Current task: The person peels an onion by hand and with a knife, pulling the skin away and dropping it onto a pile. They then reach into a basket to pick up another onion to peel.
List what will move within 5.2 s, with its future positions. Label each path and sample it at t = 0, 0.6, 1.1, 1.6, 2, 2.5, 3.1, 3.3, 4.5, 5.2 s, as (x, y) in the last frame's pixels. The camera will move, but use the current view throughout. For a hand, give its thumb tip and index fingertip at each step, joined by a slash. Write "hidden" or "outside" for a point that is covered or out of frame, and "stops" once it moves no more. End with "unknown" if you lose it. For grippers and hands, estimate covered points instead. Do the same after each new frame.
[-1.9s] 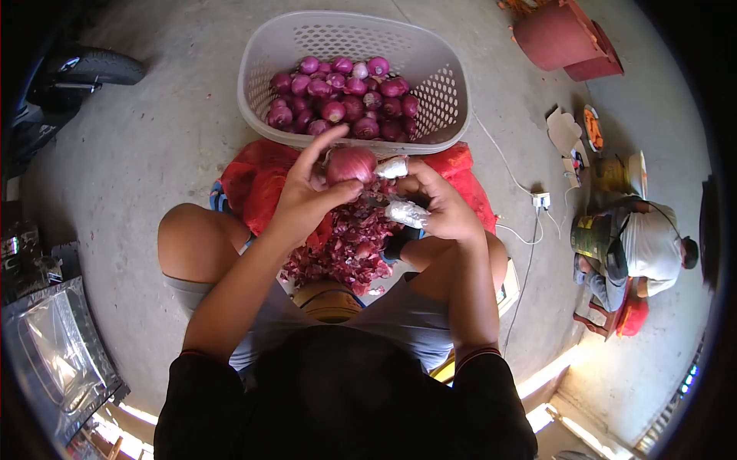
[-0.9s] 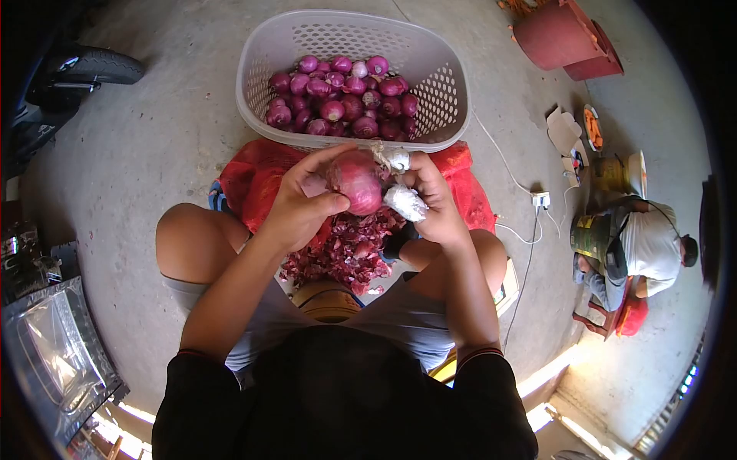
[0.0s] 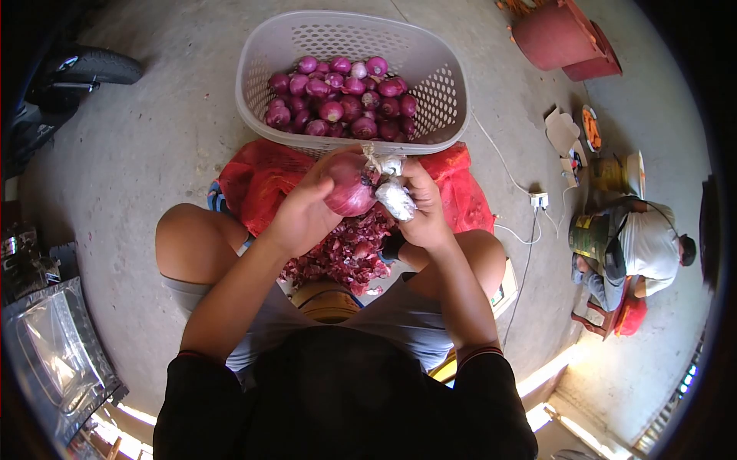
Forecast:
red onion: (349, 184) (341, 181) (332, 186) (306, 179) (322, 183) (324, 171) (335, 158) (340, 163) (336, 164) (342, 169)
small dark-handled knife: hidden hidden (375, 200) (385, 211) (405, 213) (401, 208) (396, 203) (395, 194) (390, 186) (380, 186)
left hand: (330, 180)/(361, 148) (323, 160)/(352, 146) (308, 159)/(351, 149) (277, 159)/(328, 150) (285, 152)/(342, 154) (299, 154)/(334, 146) (304, 143)/(348, 145) (306, 144)/(356, 149) (307, 147)/(355, 149) (309, 152)/(358, 155)
right hand: (376, 199)/(378, 171) (377, 198)/(375, 174) (394, 195)/(370, 177) (402, 211)/(383, 196) (432, 218)/(414, 192) (391, 227)/(384, 196) (392, 220)/(385, 182) (393, 213)/(394, 174) (388, 207)/(391, 164) (382, 201)/(372, 170)

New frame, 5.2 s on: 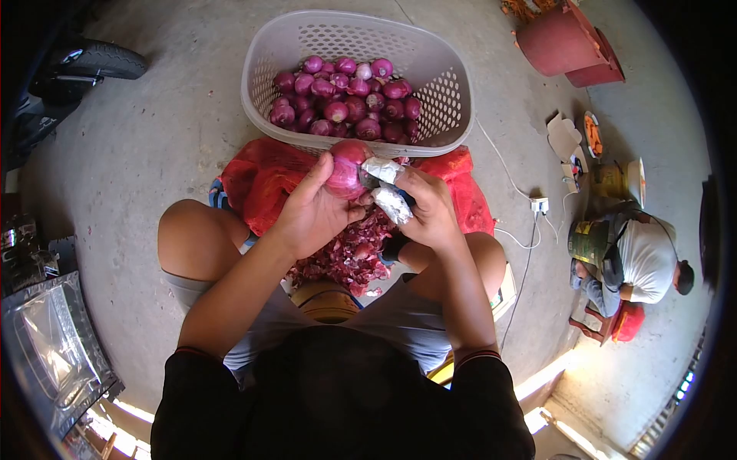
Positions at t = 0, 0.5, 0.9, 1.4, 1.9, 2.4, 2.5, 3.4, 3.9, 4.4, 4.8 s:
red onion: (349, 169) (352, 169) (350, 171) (351, 175) (354, 176) (350, 178) (352, 182) (347, 171) (353, 173) (356, 178) (361, 193)
small dark-handled knife: (386, 187) (390, 172) (396, 192) (398, 184) (405, 177) (406, 196) (402, 197) (409, 185) (410, 177) hidden hidden
left hand: (316, 151)/(365, 156) (330, 159)/(364, 152) (346, 166)/(352, 142) (355, 178)/(356, 148) (368, 198)/(361, 148) (365, 206)/(360, 144) (364, 209)/(362, 149) (359, 198)/(350, 133) (363, 199)/(357, 137) (368, 203)/(358, 154) (375, 216)/(362, 172)
right hand: (387, 202)/(378, 172) (389, 186)/(393, 158) (391, 209)/(405, 151) (388, 200)/(391, 171) (396, 187)/(399, 159) (402, 214)/(407, 149) (391, 214)/(390, 155) (384, 191)/(385, 163) (391, 185)/(391, 155) (394, 180)/(397, 148) (402, 169)/(407, 139)

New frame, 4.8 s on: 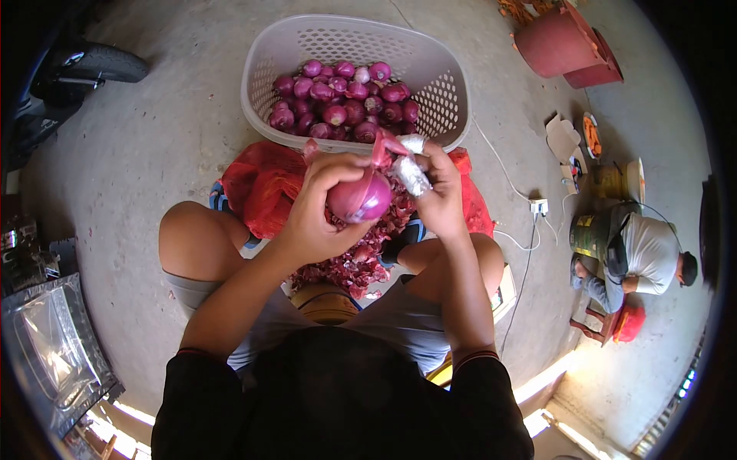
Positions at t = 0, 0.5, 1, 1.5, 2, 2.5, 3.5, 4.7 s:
red onion: (358, 193) (339, 171) (338, 172) (341, 177) (342, 179) (338, 170) stops
small dark-handled knife: hidden hidden (392, 189) (385, 190) (383, 186) (380, 188) (390, 172) (387, 180)
left hand: (372, 217)/(358, 172) (355, 202)/(333, 137) (337, 183)/(338, 139) (339, 182)/(341, 140) (338, 184)/(344, 143) (347, 190)/(332, 140) (344, 192)/(329, 140) (337, 186)/(330, 135)
right hand: (399, 170)/(403, 141) (397, 202)/(391, 175) (393, 212)/(395, 168) (377, 208)/(378, 170) (376, 205)/(373, 170) (373, 210)/(385, 157) (379, 193)/(389, 150) (381, 200)/(388, 158)

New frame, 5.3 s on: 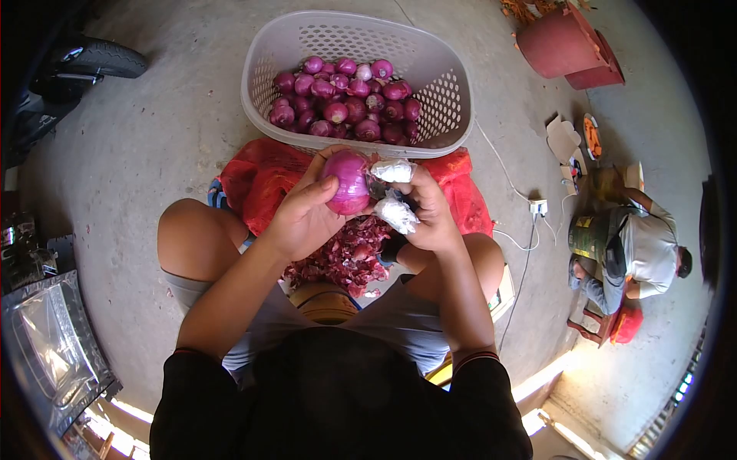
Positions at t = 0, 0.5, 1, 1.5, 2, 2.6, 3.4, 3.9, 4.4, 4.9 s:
left hand: (328, 178)/(349, 144) (344, 192)/(344, 143) (351, 195)/(339, 141) (351, 192)/(333, 140) (353, 200)/(336, 145) (344, 195)/(332, 136) (341, 197)/(337, 141) (330, 192)/(339, 139) (325, 194)/(344, 143) (348, 202)/(336, 140)
right hand: (374, 212)/(378, 171) (381, 211)/(393, 163) (377, 211)/(382, 172) (375, 211)/(389, 166) (374, 209)/(380, 172) (380, 207)/(393, 165) (377, 204)/(381, 170) (380, 214)/(389, 167) (375, 208)/(378, 174) (377, 209)/(388, 166)

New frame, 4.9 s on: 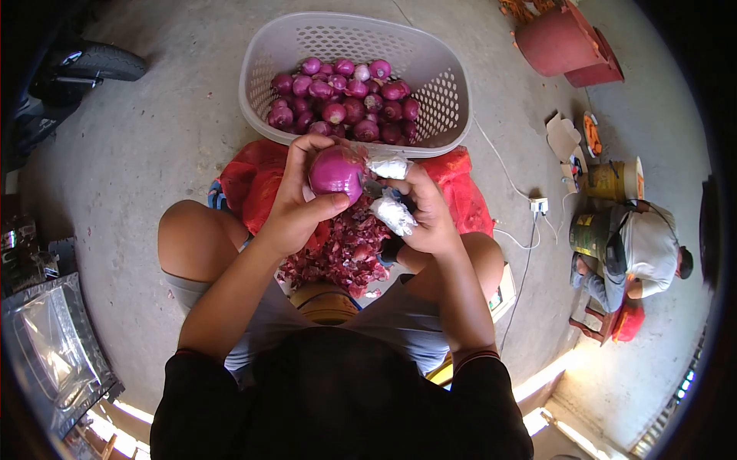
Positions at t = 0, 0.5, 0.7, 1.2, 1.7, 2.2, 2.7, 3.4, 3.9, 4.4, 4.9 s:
small dark-handled knife: (382, 191) (383, 189) (391, 176) (378, 191) (390, 178) (382, 191) (382, 196) (383, 188) (389, 191) (389, 186) (389, 181)
left hand: (343, 202)/(331, 140) (346, 208)/(334, 146) (350, 208)/(332, 144) (358, 208)/(333, 150) (364, 215)/(337, 157) (359, 211)/(334, 154) (359, 212)/(333, 156) (361, 214)/(332, 152) (359, 207)/(334, 158) (354, 205)/(344, 163) (317, 197)/(352, 150)
right hand: (373, 208)/(384, 165) (381, 210)/(379, 171) (384, 199)/(386, 161) (377, 210)/(377, 170) (385, 200)/(387, 161) (386, 214)/(379, 172) (389, 220)/(376, 174) (375, 208)/(376, 171) (382, 212)/(387, 167) (391, 206)/(386, 168) (403, 205)/(389, 175)

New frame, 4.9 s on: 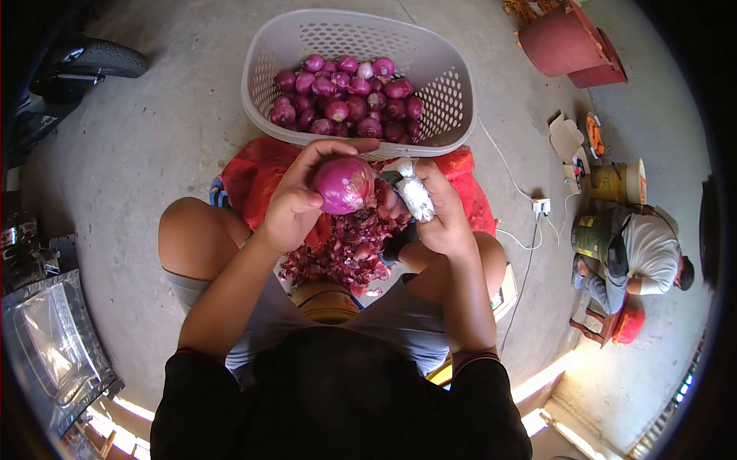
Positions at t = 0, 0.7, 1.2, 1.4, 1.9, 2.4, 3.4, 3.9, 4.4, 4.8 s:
red onion: (343, 185) (346, 195) (347, 200) (348, 200) (349, 204) (347, 204) (346, 194) stops
small dark-handled knife: (393, 179) (390, 189) (388, 194) (387, 198) (390, 195) (388, 199) (400, 196) (390, 192) (390, 201) (391, 192)
left hand: (319, 196)/(355, 148) (316, 192)/(349, 165) (324, 198)/(354, 171) (321, 197)/(353, 170) (328, 200)/(358, 175) (328, 205)/(357, 176) (317, 191)/(345, 161) (327, 198)/(352, 164) (326, 193)/(346, 162) (328, 203)/(350, 166)
right hand: (407, 204)/(393, 174) (378, 209)/(382, 195) (373, 216)/(380, 202) (377, 220)/(382, 201) (380, 222)/(386, 201) (378, 222)/(386, 203) (385, 216)/(390, 186) (379, 217)/(381, 194) (383, 227)/(387, 205) (383, 209)/(389, 198)

